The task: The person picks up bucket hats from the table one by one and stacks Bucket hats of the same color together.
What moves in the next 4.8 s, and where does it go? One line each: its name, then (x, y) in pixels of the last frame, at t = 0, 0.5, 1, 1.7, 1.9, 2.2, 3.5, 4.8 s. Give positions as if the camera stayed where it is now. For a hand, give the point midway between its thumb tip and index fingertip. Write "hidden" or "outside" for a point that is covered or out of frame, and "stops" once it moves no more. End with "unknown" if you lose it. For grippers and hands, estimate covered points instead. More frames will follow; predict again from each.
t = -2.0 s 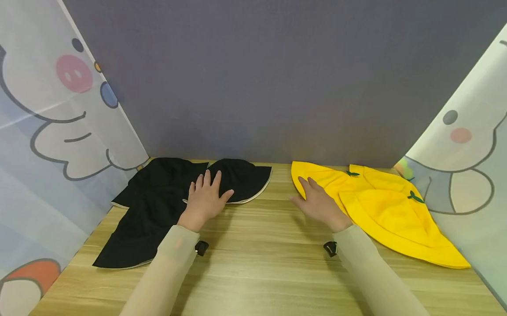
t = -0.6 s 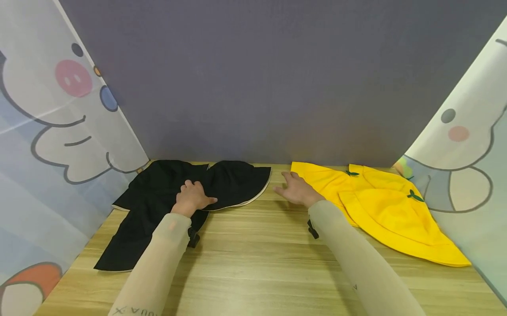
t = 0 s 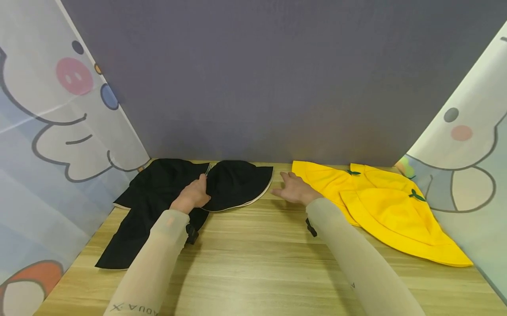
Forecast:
black bucket hat: (235, 184) (241, 190) (245, 196) (253, 206) (256, 209) (261, 214) (281, 229) (282, 241)
left hand: (203, 188) (208, 190) (212, 191) (224, 197) (228, 200) (233, 207) (255, 225) (257, 250)
right hand: (276, 182) (275, 186) (273, 197) (278, 205) (281, 209) (286, 214) (309, 230) (308, 258)

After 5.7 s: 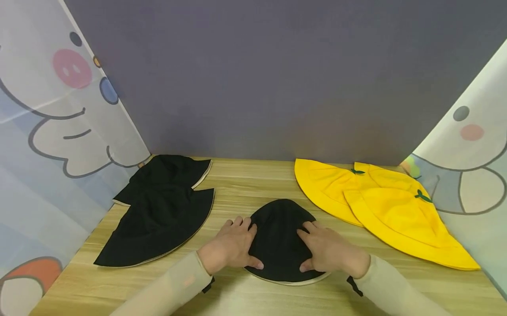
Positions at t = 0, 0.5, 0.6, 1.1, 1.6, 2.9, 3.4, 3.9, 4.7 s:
black bucket hat: (158, 222) (158, 222) (158, 222) (158, 222) (158, 222) hidden hidden (171, 213) (185, 209)
left hand: (259, 251) (253, 246) (249, 243) (225, 220) (180, 198) unknown

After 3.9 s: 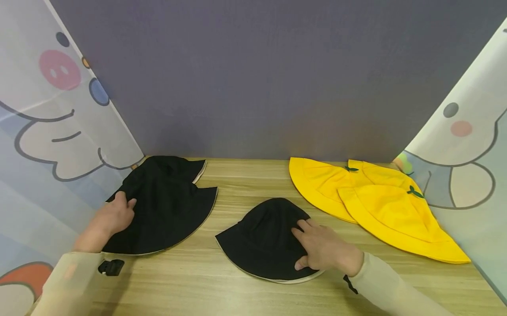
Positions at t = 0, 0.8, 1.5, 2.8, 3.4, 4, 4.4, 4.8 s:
black bucket hat: (162, 215) (176, 211) (189, 209) (203, 205) (204, 197) (219, 194) (229, 194) (233, 198)
left hand: (118, 201) (144, 196) (158, 190) (177, 198) (175, 190) unknown
right hand: (295, 254) (293, 251) (257, 192) (235, 203) (234, 189) (254, 186) (265, 188) (274, 192)

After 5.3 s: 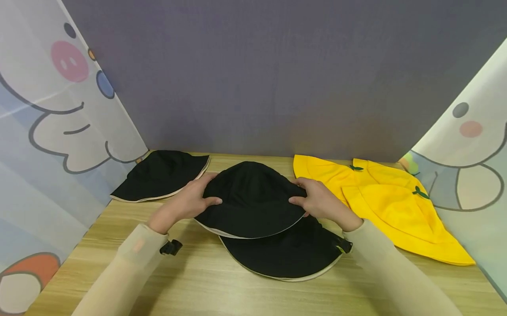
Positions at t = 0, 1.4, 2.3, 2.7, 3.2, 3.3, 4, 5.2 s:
black bucket hat: (251, 199) (282, 224) (282, 232) (282, 232) (278, 233) (277, 233) (273, 227) (270, 227)
left hand: (217, 188) (247, 209) (250, 224) (248, 226) (249, 227) (249, 228) (245, 222) (192, 175)
right hand: (290, 194) (326, 229) (324, 247) (320, 235) (300, 244) (298, 248) (291, 243) (291, 244)

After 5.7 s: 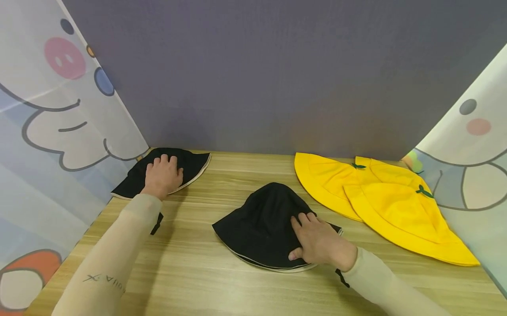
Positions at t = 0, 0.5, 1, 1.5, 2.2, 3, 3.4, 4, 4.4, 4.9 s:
black bucket hat: (164, 170) (164, 170) (166, 171) (168, 172) (171, 173) (179, 174) (188, 175) (199, 176) (207, 177) (212, 179)
left hand: (171, 165) (145, 165) (133, 174) (132, 180) (136, 178) (146, 178) (154, 177) (167, 177) (175, 176) (183, 181)

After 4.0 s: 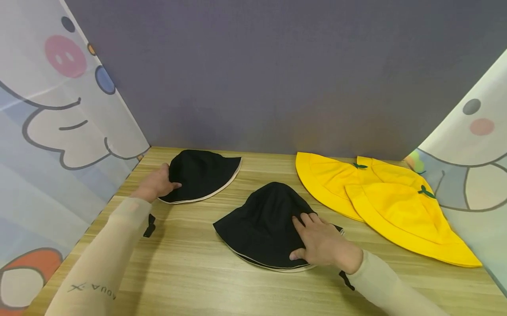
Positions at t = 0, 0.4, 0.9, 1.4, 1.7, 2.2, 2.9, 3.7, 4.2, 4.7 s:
black bucket hat: (199, 176) (207, 177) (213, 179) (216, 180) stops
left hand: (167, 176) (176, 176) (183, 180) (186, 182) (188, 183) (189, 184) (188, 181) (189, 183) stops
right hand: (293, 241) (293, 241) (296, 240) (293, 231) (289, 213) (272, 179) (246, 166) (245, 178) (245, 180) (246, 183)

